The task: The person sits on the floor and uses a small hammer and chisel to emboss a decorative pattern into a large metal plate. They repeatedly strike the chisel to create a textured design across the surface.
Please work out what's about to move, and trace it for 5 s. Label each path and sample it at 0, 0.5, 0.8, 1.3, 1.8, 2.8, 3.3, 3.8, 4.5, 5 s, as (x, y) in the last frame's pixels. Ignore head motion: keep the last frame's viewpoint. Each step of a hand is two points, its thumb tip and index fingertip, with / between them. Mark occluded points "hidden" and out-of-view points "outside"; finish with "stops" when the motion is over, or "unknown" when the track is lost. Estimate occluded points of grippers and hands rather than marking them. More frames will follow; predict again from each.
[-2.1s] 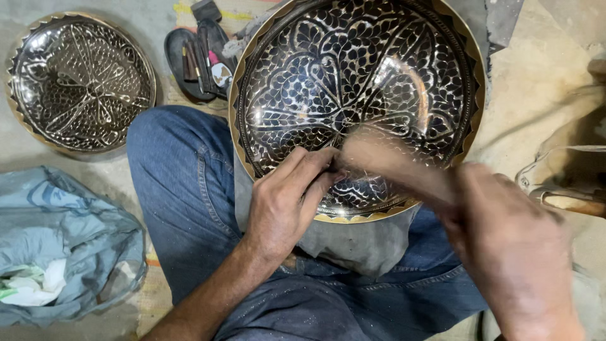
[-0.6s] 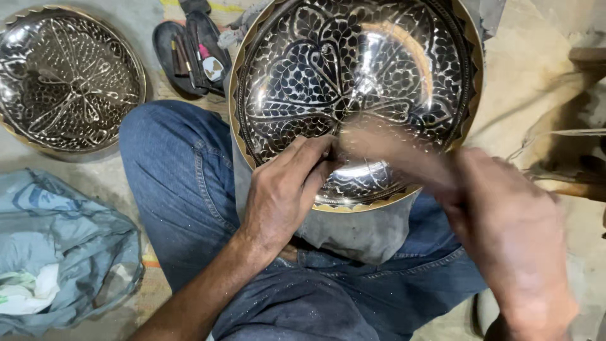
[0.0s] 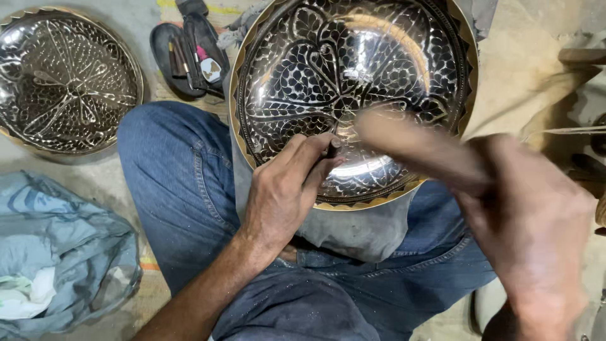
wooden block mallet: (426, 153) (397, 169) (421, 150) (390, 168) (406, 164) (396, 164) (416, 141) (393, 164) (398, 157) (444, 145)
right hand: (452, 179)/(476, 153) (441, 199)/(458, 175) (435, 197)/(460, 168) (436, 204)/(453, 173) (424, 211)/(448, 184) (432, 202)/(443, 161) (431, 195)/(456, 161) (441, 200)/(455, 164) (438, 205)/(457, 178) (434, 189)/(459, 165)

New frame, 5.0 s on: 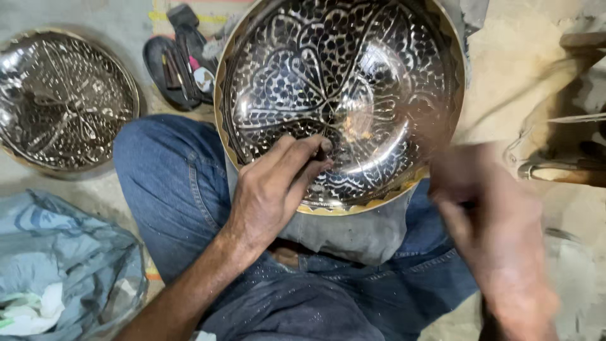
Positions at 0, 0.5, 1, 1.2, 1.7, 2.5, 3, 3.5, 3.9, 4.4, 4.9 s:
wooden block mallet: (440, 142) (395, 157) (392, 175) (393, 177) (407, 165) (484, 129) (389, 162) (421, 150) (406, 164) (386, 178) (384, 170)
small metal chisel: (324, 150) (325, 151) (326, 152) (328, 152) (304, 143) (328, 146) stops
left hand: (324, 167)/(321, 141) (320, 167)/(319, 139) (323, 170)/(323, 141) (323, 171)/(322, 142) (312, 160)/(312, 132) (327, 164)/(324, 136) (321, 162)/(321, 138) (325, 165)/(324, 140) (323, 165)/(325, 138) (319, 160)/(326, 135) (320, 161)/(328, 136)
right hand: (433, 187)/(457, 163) (434, 205)/(451, 172) (429, 209)/(444, 184) (425, 214)/(440, 183) (425, 205)/(443, 178) (439, 165)/(484, 144) (434, 197)/(453, 173) (433, 197)/(457, 159) (431, 203)/(450, 176) (430, 214)/(443, 186) (415, 212)/(431, 183)

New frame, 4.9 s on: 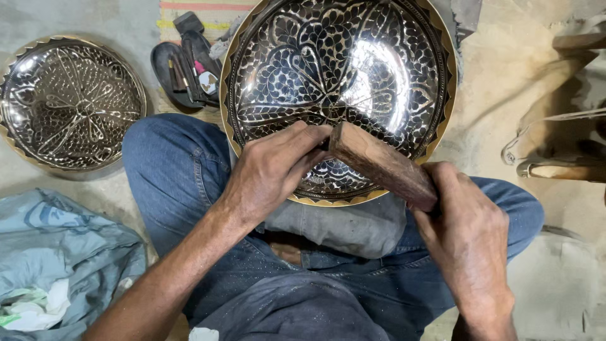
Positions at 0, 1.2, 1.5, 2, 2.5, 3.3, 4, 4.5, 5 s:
wooden block mallet: (383, 166) (416, 160) (413, 155) (389, 165) (391, 160) (400, 157) (434, 152) (393, 166) (564, 143)
small metal chisel: (325, 142) (333, 138) (333, 138) (325, 143) (325, 142) (330, 139) (333, 139) (331, 144) (357, 215)
left hand: (321, 157)/(329, 133) (323, 159)/(328, 130) (323, 158)/(328, 129) (324, 157)/(328, 134) (322, 156)/(326, 133) (323, 158)/(327, 132) (324, 158)/(329, 129) (323, 160)/(331, 132) (351, 213)/(352, 211)
right hand: (415, 206)/(430, 176) (433, 199)/(451, 169) (429, 196)/(449, 166) (429, 202)/(442, 174) (429, 197)/(445, 165) (428, 201)/(444, 169) (426, 191)/(454, 164) (428, 203)/(444, 177) (476, 155)/(496, 152)

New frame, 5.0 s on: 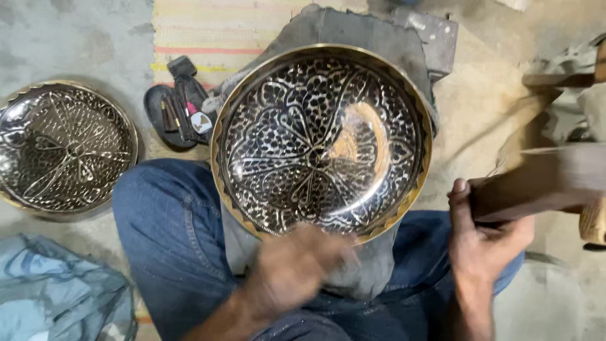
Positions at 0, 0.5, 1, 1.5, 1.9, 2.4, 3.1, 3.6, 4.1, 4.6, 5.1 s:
wooden block mallet: (540, 182) (487, 184) (469, 194) (435, 176) (426, 172) (398, 202) (444, 202) (398, 205) (391, 202) (394, 206) (399, 208)
small metal chisel: (348, 258) (375, 290) (365, 289) (365, 197) (358, 191) (337, 189) (353, 188) (343, 188) (335, 193) stops
large engraved brass-rimmed plate: (322, 145) (327, 157) (319, 153) (312, 143) stops
left hand: (343, 255)/(344, 254) (368, 287)/(379, 275) (355, 285)/(364, 272) (363, 211)/(370, 188) (356, 209)/(365, 187) (346, 205)/(354, 189) (347, 206)/(357, 184) (348, 206)/(357, 188) (352, 206)/(364, 188) stops
right hand: (460, 191)/(478, 188) (429, 192)/(446, 186) (420, 196)/(440, 186) (405, 183)/(437, 168) (404, 190)/(426, 172) (426, 233)/(439, 207) (432, 241)/(450, 217) (425, 242)/(439, 221) (418, 241)/(433, 221) (421, 237)/(435, 215) (426, 242)/(438, 223)

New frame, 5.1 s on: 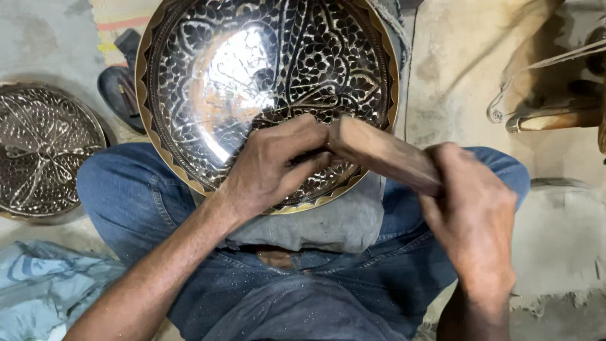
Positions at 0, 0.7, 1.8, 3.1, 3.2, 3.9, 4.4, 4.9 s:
wooden block mallet: (386, 154) (383, 153) (389, 150) (435, 144) (387, 152) (391, 155) (393, 152) (416, 153)
small metal chisel: (317, 152) (322, 150) (326, 144) (337, 139) (328, 144) (330, 143) (331, 143) (336, 140)
right hand: (420, 186)/(429, 163) (414, 191)/(426, 167) (414, 175)/(427, 157) (423, 176)/(448, 157) (421, 194)/(434, 167) (425, 199)/(441, 171) (424, 181)/(435, 162) (424, 181)/(445, 157)

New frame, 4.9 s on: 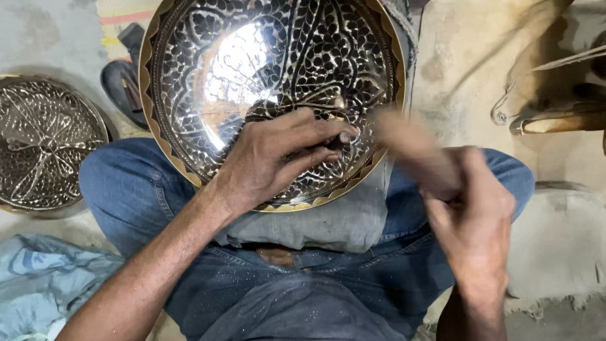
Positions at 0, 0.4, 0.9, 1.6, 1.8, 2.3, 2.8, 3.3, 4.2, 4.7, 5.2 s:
wooden block mallet: (419, 153) (391, 155) (400, 152) (421, 146) (398, 148) (399, 147) (397, 147) (440, 136) (388, 152) (432, 150) (439, 107)
small metal chisel: (339, 139) (332, 144) (329, 133) (337, 135) (333, 136) (334, 136) (333, 135) (340, 135) (329, 142) (247, 118) (267, 131)
left hand: (331, 162)/(342, 137) (330, 160)/(342, 134) (325, 154)/(335, 129) (331, 154)/(340, 127) (332, 153)/(343, 126) (332, 154)/(346, 128) (335, 154)/(348, 125) (334, 155)/(347, 126) (330, 161)/(345, 134) (276, 121)/(260, 85) (276, 131)/(265, 105)
right hand: (426, 182)/(448, 159) (421, 193)/(435, 170) (410, 183)/(427, 160) (438, 170)/(449, 149) (432, 187)/(439, 162) (431, 184)/(438, 154) (425, 170)/(436, 151) (415, 165)/(446, 154) (419, 180)/(430, 157) (421, 170)/(443, 155) (400, 144)/(419, 119)

